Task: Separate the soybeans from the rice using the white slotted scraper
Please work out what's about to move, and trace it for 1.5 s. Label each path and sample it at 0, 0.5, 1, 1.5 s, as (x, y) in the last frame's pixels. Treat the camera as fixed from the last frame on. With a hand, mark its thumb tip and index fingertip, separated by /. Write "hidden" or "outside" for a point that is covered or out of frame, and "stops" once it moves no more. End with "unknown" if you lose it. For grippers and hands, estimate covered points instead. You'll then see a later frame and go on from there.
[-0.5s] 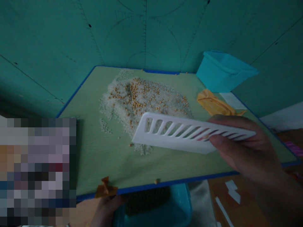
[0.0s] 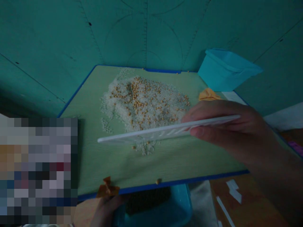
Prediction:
white slotted scraper: (168, 131) (173, 131) (178, 136) (185, 148)
left hand: (127, 191)/(119, 180) (129, 192)/(121, 184) (131, 190)/(129, 178) (130, 189)/(126, 184)
right hand: (186, 129)/(180, 122) (191, 131)/(187, 122) (198, 136)/(196, 125) (203, 149)/(200, 142)

